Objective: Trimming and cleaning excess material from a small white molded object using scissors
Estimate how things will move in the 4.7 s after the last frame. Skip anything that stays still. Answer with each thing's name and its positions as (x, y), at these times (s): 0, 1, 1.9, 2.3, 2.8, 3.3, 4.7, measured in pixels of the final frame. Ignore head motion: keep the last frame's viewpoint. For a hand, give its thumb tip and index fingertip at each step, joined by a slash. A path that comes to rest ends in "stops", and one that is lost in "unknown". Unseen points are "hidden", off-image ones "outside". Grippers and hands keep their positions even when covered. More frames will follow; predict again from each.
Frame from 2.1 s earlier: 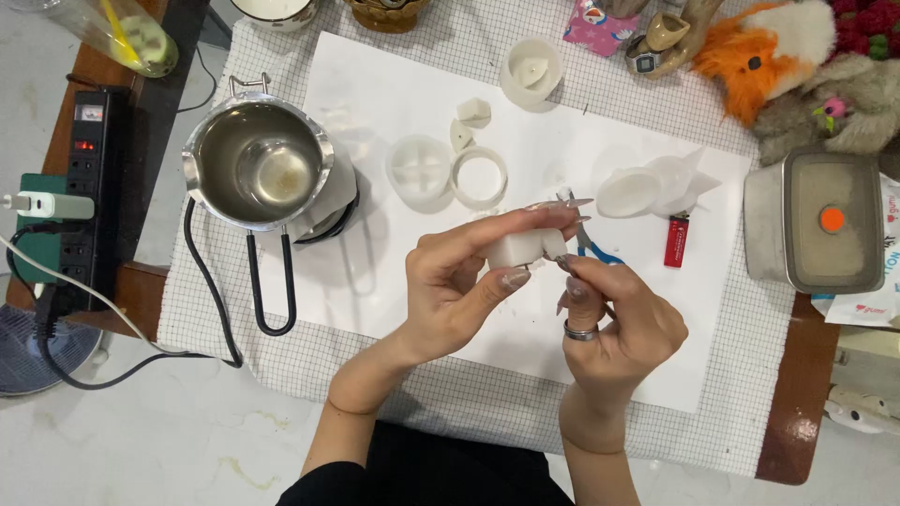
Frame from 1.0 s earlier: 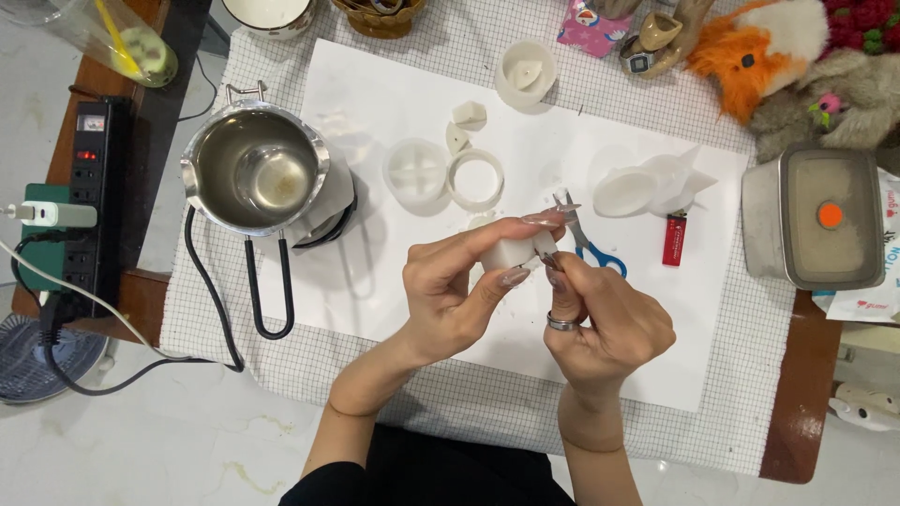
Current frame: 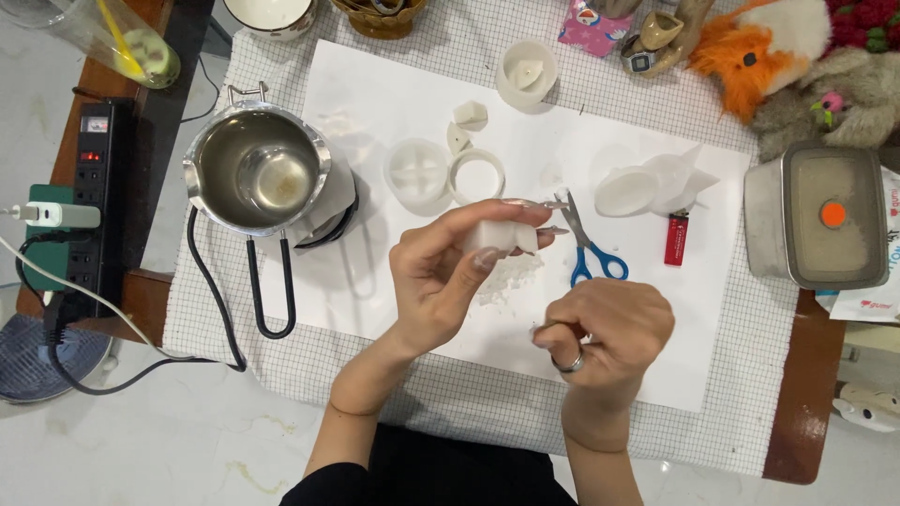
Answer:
small white molded wax piece: (502, 238) (521, 238) (552, 275) (554, 289) (554, 286) (553, 297) (549, 296)
long metal carving tool: hidden (623, 316) (575, 275) (575, 287) (574, 277) hidden (578, 286)
left hand: (502, 249)/(526, 208) (541, 258)/(523, 192) (552, 291)/(560, 245) (550, 291)/(568, 257) (551, 284)/(563, 256) (566, 286)/(570, 266) (557, 293)/(559, 266)
right hand: (536, 335)/(544, 336) (607, 265)/(584, 260) (605, 298)/(582, 272) (610, 312)/(585, 298) (599, 297)/(583, 267) (604, 303)/(576, 286) (602, 300)/(584, 272)

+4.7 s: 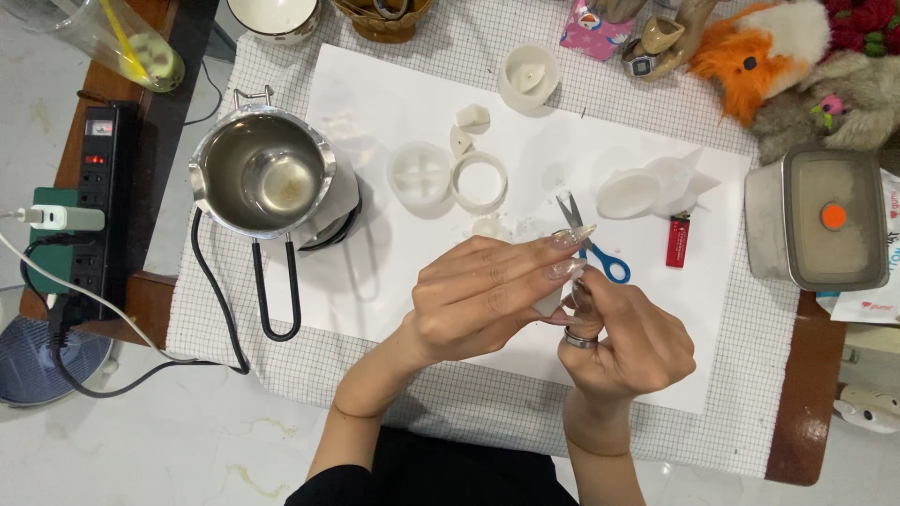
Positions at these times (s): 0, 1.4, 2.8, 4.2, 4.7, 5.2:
small white molded wax piece: (551, 298) (545, 260) (529, 263) (532, 287) (529, 280) (530, 260)
left hand: (559, 295)/(562, 268) (548, 269)/(558, 244) (561, 327)/(563, 237) (568, 334)/(569, 262) (548, 339)/(578, 268) (564, 306)/(563, 232)
right hand: (604, 302)/(586, 274) (617, 270)/(583, 276) (571, 258)/(567, 273) (559, 273)/(566, 288) (579, 305)/(568, 318) (611, 283)/(584, 271)

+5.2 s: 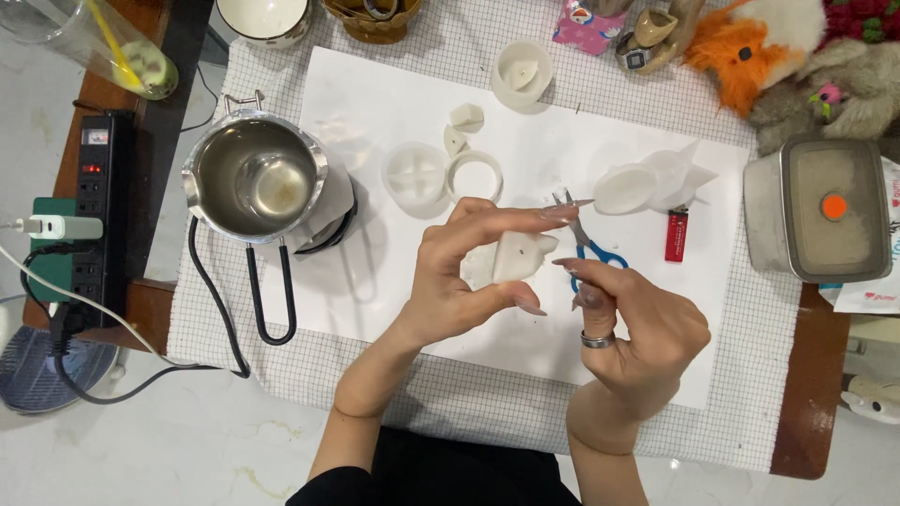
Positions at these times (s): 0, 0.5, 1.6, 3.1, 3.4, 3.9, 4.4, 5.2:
small white molded wax piece: (519, 256) (533, 276) (529, 288) (519, 301) (519, 271) (529, 283) (532, 286) (508, 255)
left hand: (554, 302)/(551, 227) (566, 325)/(561, 248) (569, 316)/(558, 253) (550, 334)/(561, 282) (552, 295)/(539, 210) (561, 301)/(559, 248) (551, 290)/(565, 249) (543, 273)/(534, 219)
right hand: (602, 277)/(576, 266) (599, 262)/(580, 269) (614, 282)/(582, 267) (579, 294)/(561, 304) (582, 285)/(574, 262) (603, 293)/(577, 280) (608, 312)/(575, 284) (580, 274)/(561, 259)

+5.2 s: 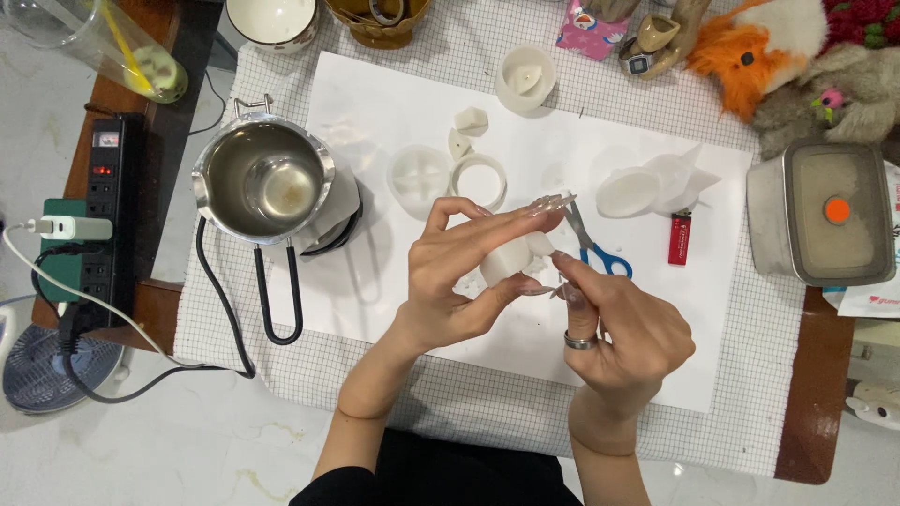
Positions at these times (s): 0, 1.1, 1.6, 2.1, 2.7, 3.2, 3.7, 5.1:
small white molded wax piece: (512, 257) (536, 291) (534, 305) (522, 285) (528, 283) (476, 213) (493, 216) (497, 184)
long metal carving tool: hidden hidden hidden hidden hidden (642, 322) hidden (749, 272)
left hand: (547, 275)/(538, 221) (521, 263)/(565, 251) (533, 282)/(576, 271) (553, 290)/(558, 252) (524, 258)/(567, 247) (484, 231)/(500, 184) (488, 215)/(504, 210) (504, 204)/(488, 135)
right hand: (583, 276)/(565, 261) (585, 288)/(567, 279) (599, 325)/(558, 325) (582, 297)/(572, 284) (569, 279)/(566, 292) (589, 273)/(572, 262) (605, 266)/(596, 263) (646, 217)/(646, 225)

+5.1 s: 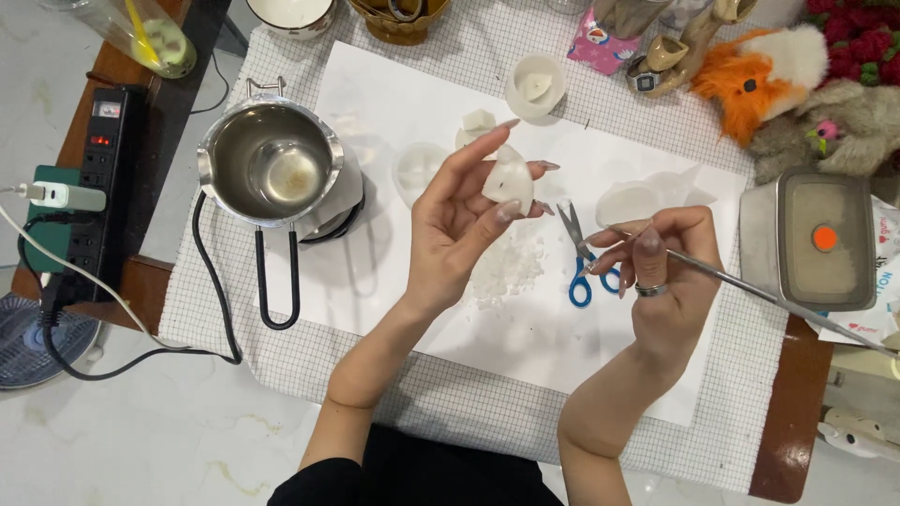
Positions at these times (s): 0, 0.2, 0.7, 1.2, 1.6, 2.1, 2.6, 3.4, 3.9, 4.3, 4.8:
small white molded wax piece: (509, 183) (527, 213) (567, 260) (556, 244) (566, 257) (571, 269) (566, 276) (562, 257) (573, 278) (560, 260) (552, 280)
long metal carving tool: (745, 287) (732, 317) (740, 386) (729, 347) (733, 380) (715, 389) (683, 396) (733, 401) (712, 398) (737, 369) (727, 346)
left hand: (515, 203)/(504, 134) (549, 237)/(524, 178) (570, 270)/(590, 226) (572, 267)/(576, 222) (565, 253)/(591, 222) (594, 284)/(599, 234) (594, 303)/(593, 245) (560, 289)/(568, 230) (587, 310)/(592, 255) (543, 263)/(578, 234) (593, 332)/(596, 257)
right hand: (650, 227)/(648, 236) (642, 257)/(642, 260) (662, 305)/(657, 288) (636, 334)/(633, 295) (625, 324)/(626, 290) (613, 355)/(611, 312) (604, 373)/(596, 322) (654, 384)/(653, 332) (624, 377)/(632, 320) (655, 346)/(649, 309) (640, 343)/(630, 305)

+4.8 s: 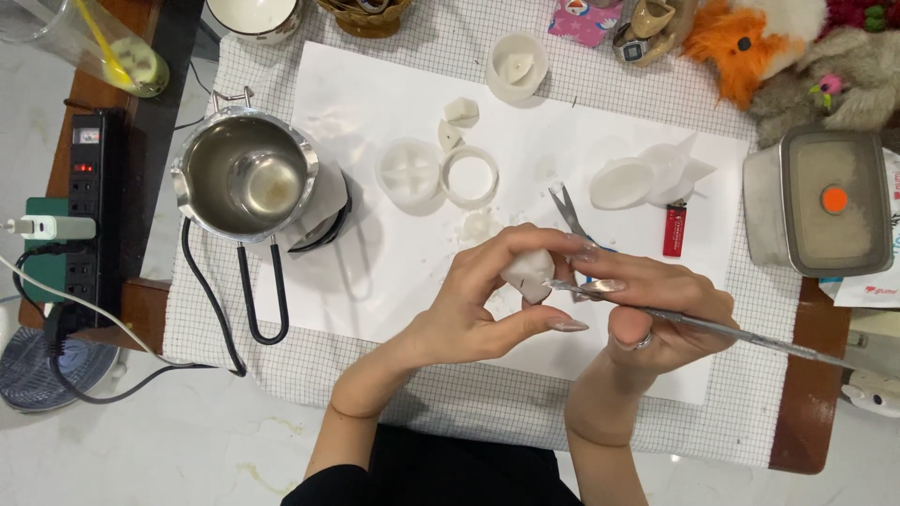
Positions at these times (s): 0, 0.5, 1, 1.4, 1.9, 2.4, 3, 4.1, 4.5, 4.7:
small white molded wax piece: (530, 273) (518, 296) (497, 216) (511, 209) (519, 238) (504, 229) (508, 233) (510, 265) stops
long metal carving tool: (717, 329) (686, 320) (696, 252) (684, 323) (700, 312) (691, 307) (649, 289) (642, 317) (634, 329) (630, 329)
left hand: (576, 323)/(573, 245) (568, 309)/(569, 275) (485, 225)/(517, 193) (514, 225)/(517, 185) (532, 244)/(537, 198) (555, 286)/(542, 177) (543, 258)/(526, 174) (551, 290)/(539, 255) stops
right hand: (625, 332)/(617, 291) (606, 351)/(589, 307) (668, 258)/(625, 239) (631, 269)/(630, 248) (628, 306)/(606, 274) (627, 278)/(610, 272) (574, 281)/(565, 264) (566, 327)/(558, 292) stops

